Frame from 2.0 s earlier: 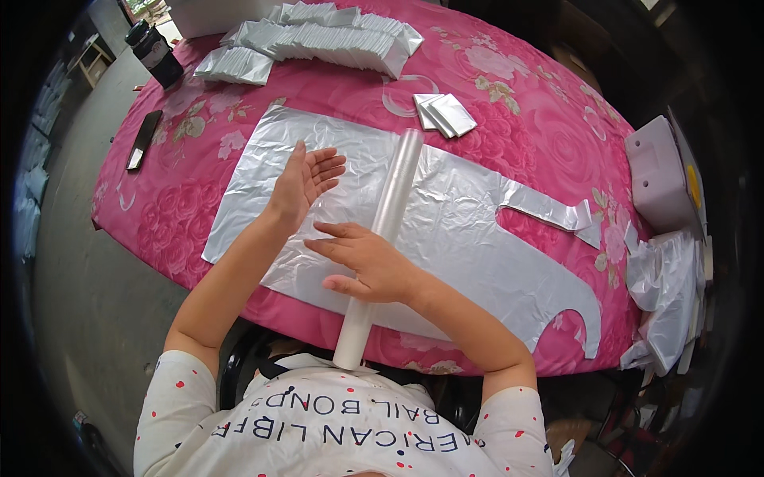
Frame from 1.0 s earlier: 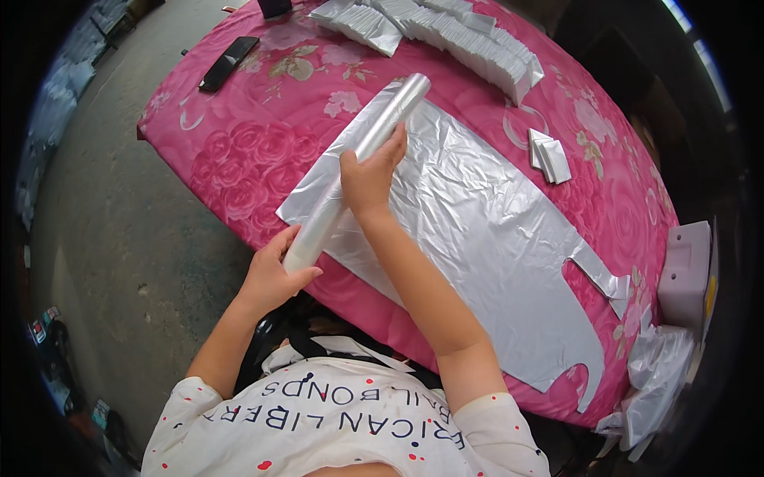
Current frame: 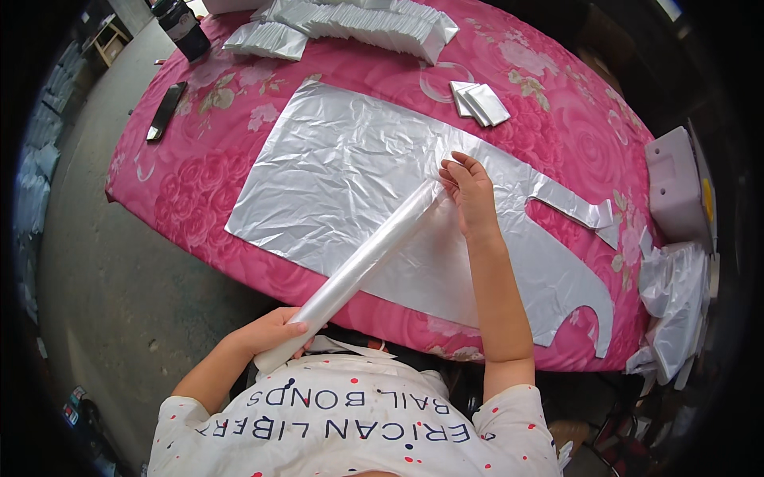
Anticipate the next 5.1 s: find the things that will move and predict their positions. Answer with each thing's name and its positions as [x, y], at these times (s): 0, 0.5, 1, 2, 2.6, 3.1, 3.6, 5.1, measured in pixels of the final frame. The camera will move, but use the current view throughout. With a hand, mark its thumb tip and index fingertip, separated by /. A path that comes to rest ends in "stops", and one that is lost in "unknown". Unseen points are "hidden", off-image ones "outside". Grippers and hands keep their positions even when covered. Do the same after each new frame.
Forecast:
white plastic pipe: [353, 270] [351, 275] [340, 310] [416, 260] [436, 249] [462, 247] [449, 167] [448, 167]
thin white plastic apron: [366, 256] [365, 260] [447, 235] [439, 223] [428, 226] [430, 244] [419, 241] [430, 221]
left hand: [310, 326]/[321, 327] [311, 335]/[318, 326] [282, 361]/[295, 348] [387, 324]/[413, 289] [405, 350]/[424, 301] [395, 345]/[424, 295] [377, 342]/[418, 310] [414, 288]/[420, 238]
right hand: [451, 162]/[452, 154] [435, 193]/[434, 199] [534, 173]/[529, 180] [488, 160]/[487, 164] [447, 273]/[442, 238] [475, 273]/[474, 237] [453, 182]/[445, 153] [432, 243]/[436, 244]

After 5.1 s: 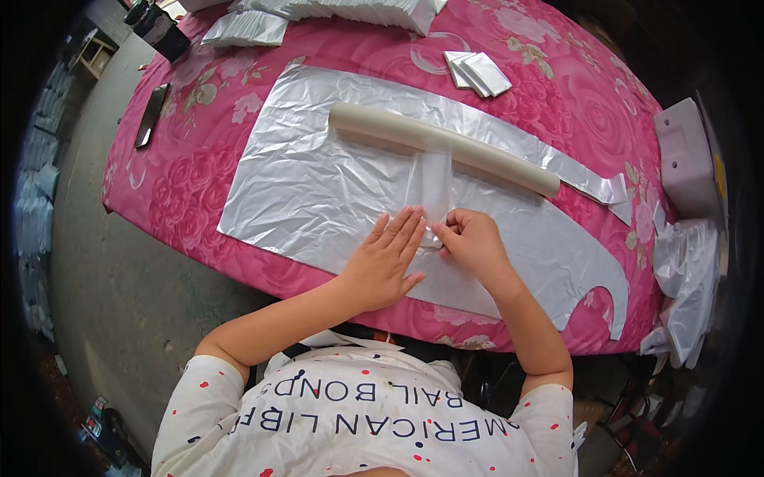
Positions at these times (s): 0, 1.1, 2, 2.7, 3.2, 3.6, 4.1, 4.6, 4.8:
white plastic pipe: [448, 142] [448, 142] [448, 142] [448, 142] [448, 142] [448, 142] [448, 142] [448, 142] [472, 164]
thin white plastic apron: [432, 203] [424, 246] [424, 214] [433, 222] [391, 229] [299, 291] [491, 73] [498, 78] [498, 78]
left hand: [419, 275]/[422, 221] [400, 282]/[424, 263] [410, 228]/[405, 177] [446, 262]/[431, 186] [319, 315]/[333, 309] [300, 313]/[302, 306] [317, 290]/[316, 257] [325, 289]/[327, 259] [378, 296]/[392, 265]
right hand: [435, 227]/[440, 227] [443, 261]/[432, 253] [435, 218]/[441, 235] [453, 249]/[461, 234] [345, 249]/[354, 197] [291, 317]/[280, 288] [504, 74]/[501, 74] [494, 143]/[498, 120] [506, 245]/[523, 215]

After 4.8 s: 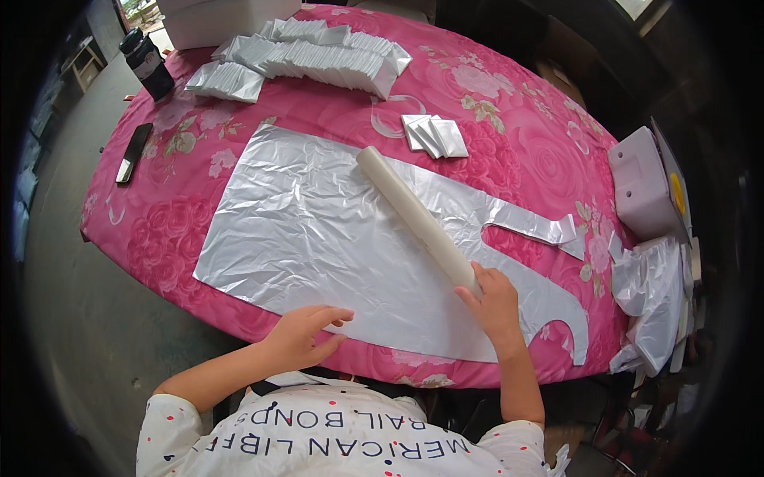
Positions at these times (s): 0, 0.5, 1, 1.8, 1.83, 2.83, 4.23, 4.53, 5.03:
white plastic pipe: [423, 223] [450, 286] [462, 290] [469, 296] [466, 296] [460, 297] stops
thin white plastic apron: [376, 244] [376, 244] [406, 252] [392, 249] [391, 250] [398, 257] [401, 255] [399, 253] [394, 252]
left hand: [341, 341]/[353, 314] [448, 339]/[461, 299] [453, 337]/[468, 303] [397, 306]/[399, 295] [395, 308]/[398, 297] [384, 301]/[387, 284] [429, 309]/[440, 272] [430, 310]/[442, 272] unknown
right hand: [459, 292]/[474, 264] [476, 322]/[489, 299] [574, 326]/[578, 324] [416, 359]/[427, 332] [416, 357]/[426, 331] [568, 351]/[577, 346] [453, 293]/[457, 308] [488, 207]/[472, 213] [614, 239]/[613, 225]

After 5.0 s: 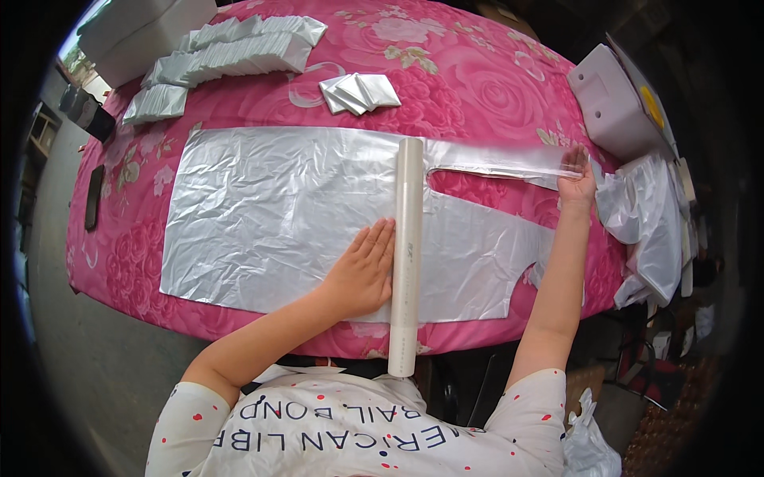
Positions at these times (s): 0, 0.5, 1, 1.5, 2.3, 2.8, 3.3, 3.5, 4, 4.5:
white plastic pipe: [407, 255] [404, 266] [402, 253] [406, 252] [214, 248] [177, 229] [207, 224] [233, 233] [260, 240] [275, 301]
thin white plastic apron: [346, 222] [331, 214] [293, 216] [286, 210] [206, 238] [182, 219] [208, 195] [235, 203] [263, 210] [280, 275]
right hand: [587, 160]/[582, 146] [233, 175]/[229, 166] [294, 271]/[279, 230] [419, 267]/[421, 227] [225, 263]/[210, 233] [172, 216]/[175, 173] [183, 202]/[204, 181] [209, 212]/[225, 191] [233, 242]/[250, 220] [334, 161]/[334, 163]

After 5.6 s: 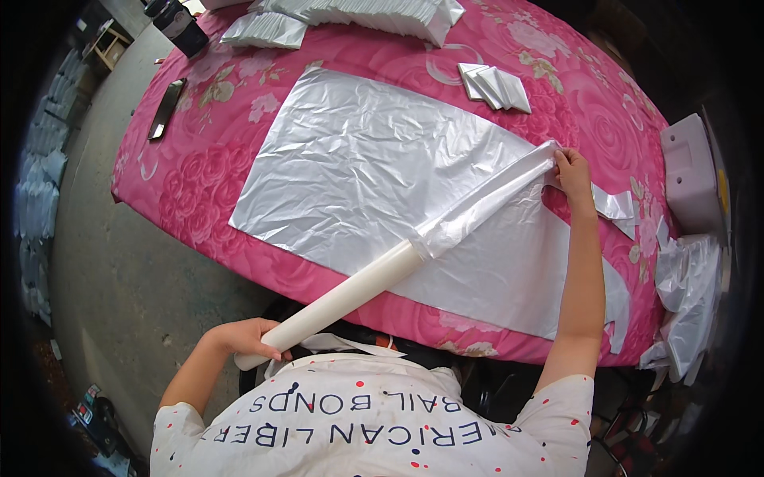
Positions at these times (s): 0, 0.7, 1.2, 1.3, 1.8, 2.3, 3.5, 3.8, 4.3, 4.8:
white plastic pipe: [337, 303] [424, 223] [424, 223] [424, 231] [493, 138] [476, 154] [467, 147] stops
thin white plastic apron: [487, 199] [442, 204] [433, 203] [429, 209] [426, 218] [430, 221] [416, 276] [410, 284] [446, 195] [449, 192]
left hand: [282, 360]/[294, 342] [393, 285]/[423, 250] [411, 342]/[422, 282] [416, 346]/[425, 287] [415, 349]/[427, 291] [427, 266]/[420, 212] [381, 323]/[401, 304] [390, 278]/[422, 243] [422, 225]/[423, 181] [431, 259]/[439, 209]
right hand: [553, 150]/[549, 153] [490, 137]/[488, 142] [461, 205]/[458, 179] [442, 245]/[437, 214] [498, 155]/[498, 125] [489, 178]/[487, 144] [438, 270]/[419, 245] [434, 263]/[426, 245] [452, 223]/[449, 232] [451, 230]/[463, 198]

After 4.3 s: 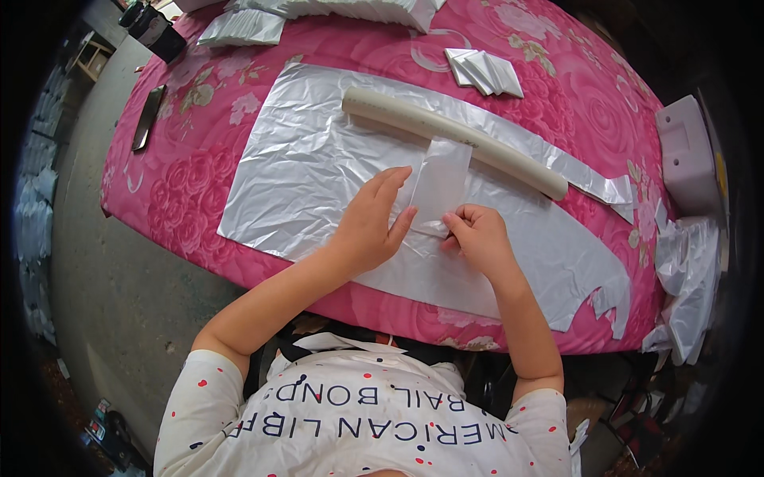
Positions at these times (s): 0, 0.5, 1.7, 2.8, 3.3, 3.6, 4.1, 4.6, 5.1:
white plastic pipe: [460, 137] [460, 137] [460, 137] [460, 137] [460, 137] [460, 137] [460, 137] [484, 176] [522, 254]
thin white plastic apron: [439, 187] [443, 185] [431, 203] [426, 202] [320, 288] [338, 295] [512, 84] stops
left hand: [415, 220]/[414, 175] [427, 254]/[433, 202] [412, 218]/[398, 176] [421, 248]/[407, 187] [319, 315]/[328, 317] [327, 318]/[326, 296] [341, 314]/[344, 288] [418, 284]/[434, 242] [494, 309]/[514, 265]
right hand: [447, 216]/[444, 225] [446, 223]/[457, 190] [446, 213]/[447, 227] [434, 215]/[442, 187] [302, 313]/[290, 279] [359, 282]/[356, 273] [510, 80]/[521, 81] [503, 251]/[519, 221] [571, 272]/[581, 251]

